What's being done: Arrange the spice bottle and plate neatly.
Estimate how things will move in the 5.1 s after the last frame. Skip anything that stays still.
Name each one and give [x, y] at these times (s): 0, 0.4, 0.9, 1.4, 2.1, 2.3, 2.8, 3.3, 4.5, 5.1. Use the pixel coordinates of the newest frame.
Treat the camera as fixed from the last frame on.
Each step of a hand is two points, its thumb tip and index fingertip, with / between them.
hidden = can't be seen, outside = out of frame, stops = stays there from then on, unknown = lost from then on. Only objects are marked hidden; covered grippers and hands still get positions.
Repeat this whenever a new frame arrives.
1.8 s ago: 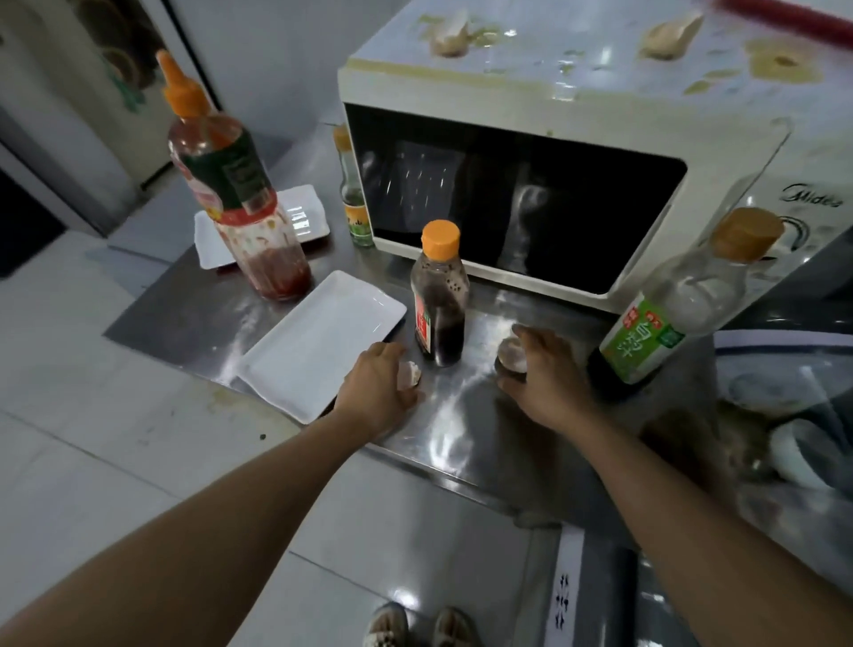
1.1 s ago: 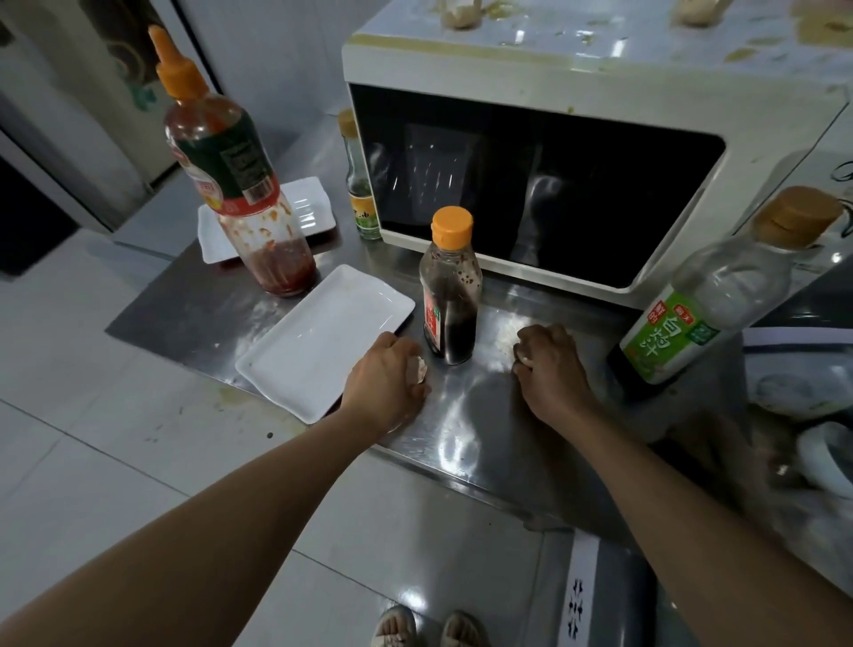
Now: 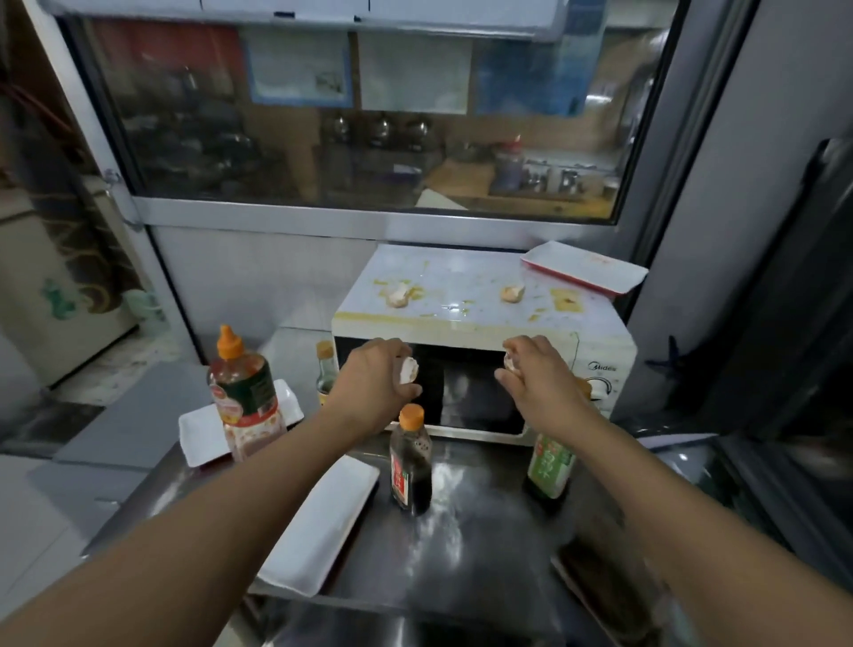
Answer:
broken eggshell piece: [408, 370] [440, 307] [412, 284] [407, 285] [385, 283] [385, 280] hidden hidden hidden hidden
broken eggshell piece: [510, 362] [528, 291] [507, 280] [509, 281] [485, 272] [468, 266] [458, 269] [458, 270] [503, 271] [554, 394]
cracked eggshell half: [399, 295] [399, 295] [399, 295] [399, 295] [399, 295] [399, 295] [401, 289] [401, 292] [446, 276] [473, 353]
brown eggshell half: [512, 292] [512, 292] [510, 291] [509, 291] [487, 280] [470, 274] [461, 278] [460, 278] [502, 280] [546, 407]
left hand: [418, 381]/[409, 346] [449, 317]/[438, 287] [423, 290]/[409, 265] [416, 288]/[403, 266] [392, 288]/[381, 265] [396, 283]/[383, 263] [416, 300]/[403, 278] [408, 296]/[404, 283] [454, 291]/[456, 265] [474, 382]/[499, 347]
right hand: [496, 366]/[503, 343] [521, 295]/[522, 282] [507, 282]/[502, 272] [506, 297]/[502, 275] [483, 284]/[475, 262] [466, 280]/[458, 257] [455, 282]/[448, 260] [455, 281]/[448, 260] [491, 284]/[491, 251] [534, 408]/[548, 356]

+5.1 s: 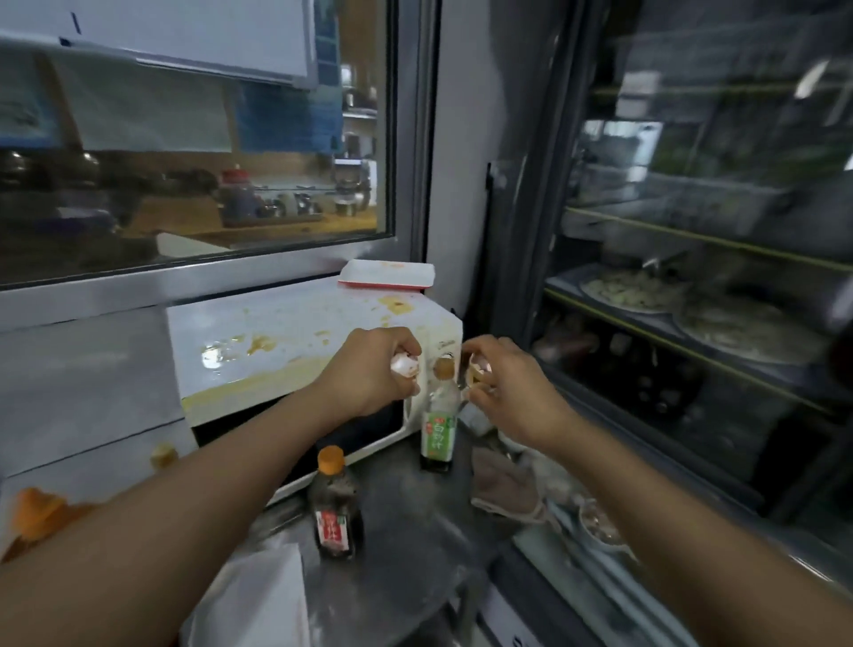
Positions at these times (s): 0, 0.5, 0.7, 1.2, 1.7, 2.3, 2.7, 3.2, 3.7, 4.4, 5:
broken eggshell piece: [478, 365] outside outside hidden hidden hidden hidden hidden hidden hidden hidden
cracked eggshell half: [405, 364] [744, 539] outside hidden hidden hidden hidden hidden hidden hidden hidden
brown eggshell half: [475, 378] outside outside hidden hidden hidden hidden hidden hidden hidden hidden
left hand: [416, 386]/[419, 351] [754, 579]/[760, 521] outside unknown
right hand: [471, 382]/[460, 342] [849, 625]/[829, 538] outside unknown

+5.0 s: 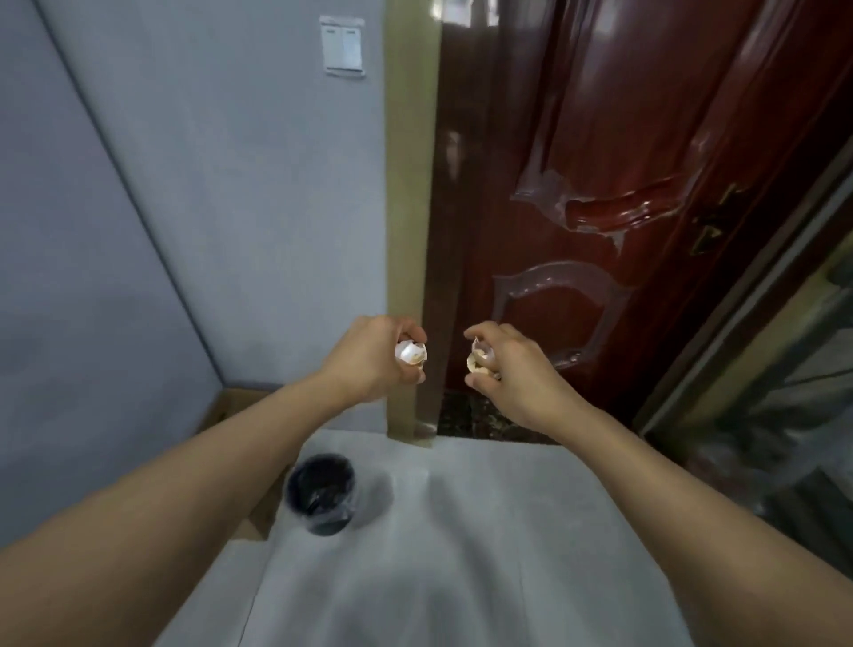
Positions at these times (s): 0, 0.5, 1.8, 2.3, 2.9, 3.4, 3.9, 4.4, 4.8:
broken eggshell piece: [482, 351] [400, 330] [328, 400] [324, 460] [325, 485] hidden hidden hidden hidden
cracked eggshell half: [411, 352] [350, 339] [308, 426] [314, 476] [315, 494] hidden hidden hidden hidden
brown eggshell half: [477, 365] [401, 342] [334, 404] [329, 464] hidden hidden hidden hidden hidden
left hand: [422, 379]/[422, 344] [364, 352]/[357, 331] [321, 422]/[305, 419] [322, 475]/[308, 471] [323, 494]/[308, 490] [319, 486]/[301, 479] [299, 445]/[277, 440] [260, 392]/[229, 386] [203, 393]/[154, 394]
right hand: [465, 371]/[464, 329] [396, 347]/[385, 323] [331, 411]/[318, 403] [328, 470]/[314, 461] [329, 491]/[312, 482] [332, 473]/[314, 463] [324, 424]/[300, 416] [297, 373]/[262, 366] [241, 362]/[190, 355]

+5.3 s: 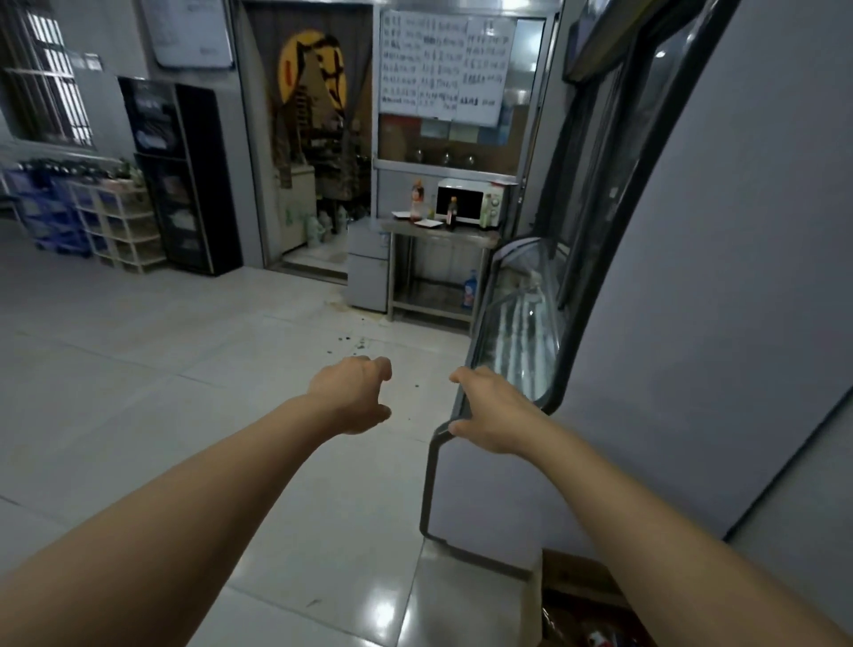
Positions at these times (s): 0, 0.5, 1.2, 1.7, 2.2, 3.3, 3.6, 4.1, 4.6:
left hand: [391, 404]/[387, 368] [290, 322]/[293, 294] [319, 246]/[320, 231] [327, 212]/[331, 202] [361, 198]/[364, 189] [394, 182]/[396, 177] [405, 185]/[409, 178] [430, 189]/[431, 185] [444, 197]/[446, 191]
right hand: [447, 419]/[449, 367] [330, 332]/[337, 292] [346, 252]/[351, 230] [348, 216]/[355, 199] [375, 201]/[382, 187] [407, 185]/[412, 176] [419, 186]/[424, 179] [441, 188]/[447, 182] [456, 194]/[463, 189]

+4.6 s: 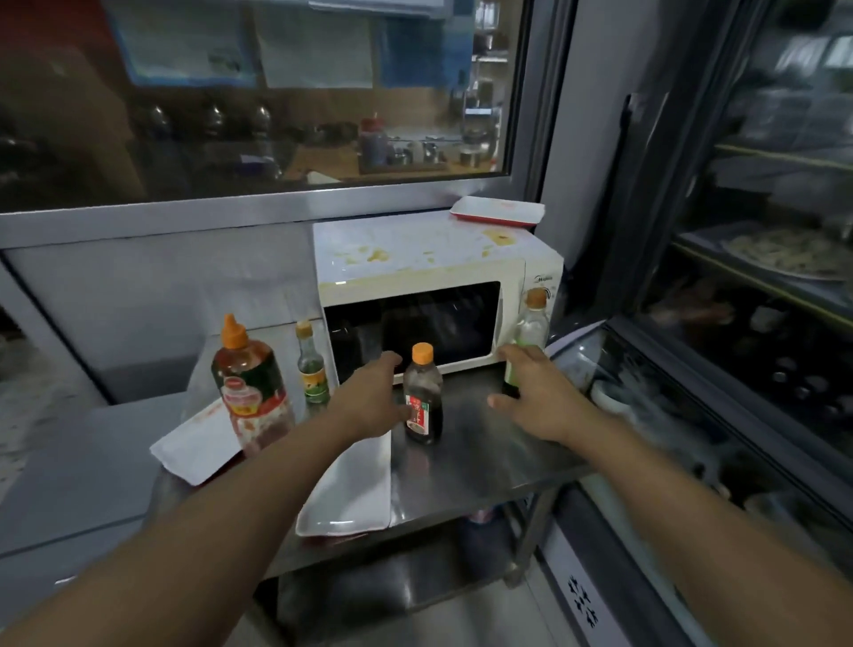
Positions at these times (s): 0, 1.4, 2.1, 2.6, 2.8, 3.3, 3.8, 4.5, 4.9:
orange-capped sauce bottle with red label: [422, 395] [426, 393] [473, 359] [471, 356] [457, 351] [355, 351] [9, 494] outside outside
brown-capped sauce bottle with green label: [529, 334] [529, 334] [527, 339] [524, 337] [511, 326] [424, 310] [158, 368] [6, 318] [77, 277]
left hand: [415, 410]/[402, 360] [433, 404]/[424, 368] [485, 368]/[471, 339] [484, 365]/[467, 336] [472, 360]/[453, 330] [377, 356]/[339, 318] [49, 497]/outside outside outside
right hand: [486, 395]/[497, 347] [502, 383]/[510, 357] [523, 346]/[548, 317] [513, 342]/[534, 322] [501, 331]/[521, 309] [410, 317]/[433, 287] [113, 380]/[172, 310] outside/[14, 259] [52, 271]/[91, 239]

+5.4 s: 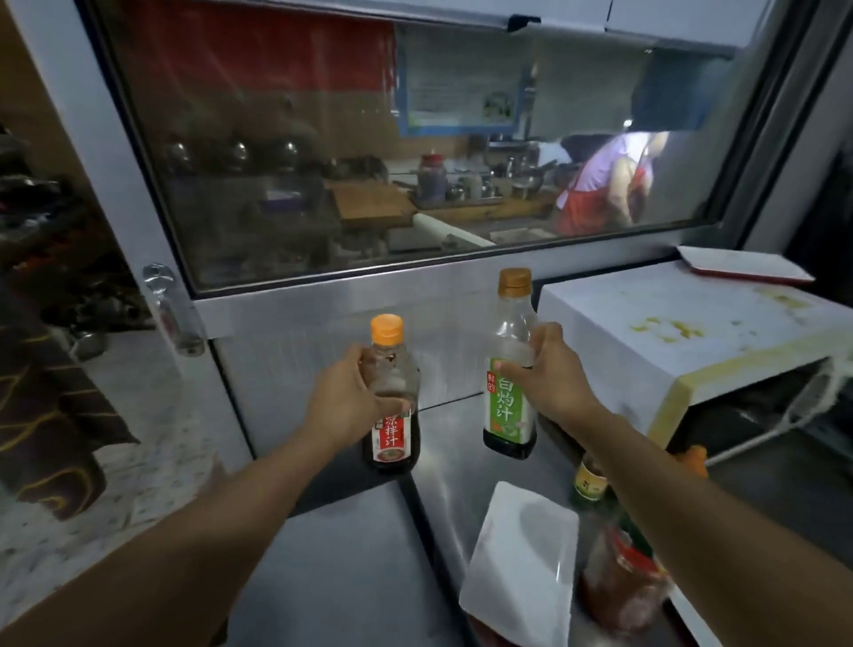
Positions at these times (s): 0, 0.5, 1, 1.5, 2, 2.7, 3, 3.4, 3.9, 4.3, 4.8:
orange-capped sauce bottle with red label: [389, 398] [442, 372] [450, 373] [447, 374] [449, 376] [459, 374] [463, 374] [470, 371] [474, 375] [480, 368] [484, 363]
brown-capped sauce bottle with green label: [510, 367] [510, 356] [504, 363] [509, 363] [513, 360] [515, 350] stops
left hand: [411, 407]/[385, 363] [458, 378]/[439, 344] [462, 381]/[446, 356] [459, 382]/[444, 354] [460, 387]/[447, 358] [471, 386]/[457, 358] [474, 384]/[461, 356] [483, 380]/[467, 353] [473, 391]/[459, 368] [480, 398]/[460, 384] [483, 395]/[462, 381]
right hand: [494, 359]/[522, 332] [499, 359]/[522, 343] [500, 369]/[513, 350] [501, 389]/[529, 369] [489, 397]/[523, 397] [501, 399]/[523, 392] [500, 394]/[521, 388] [512, 409]/[532, 393] [515, 425]/[537, 407] stops

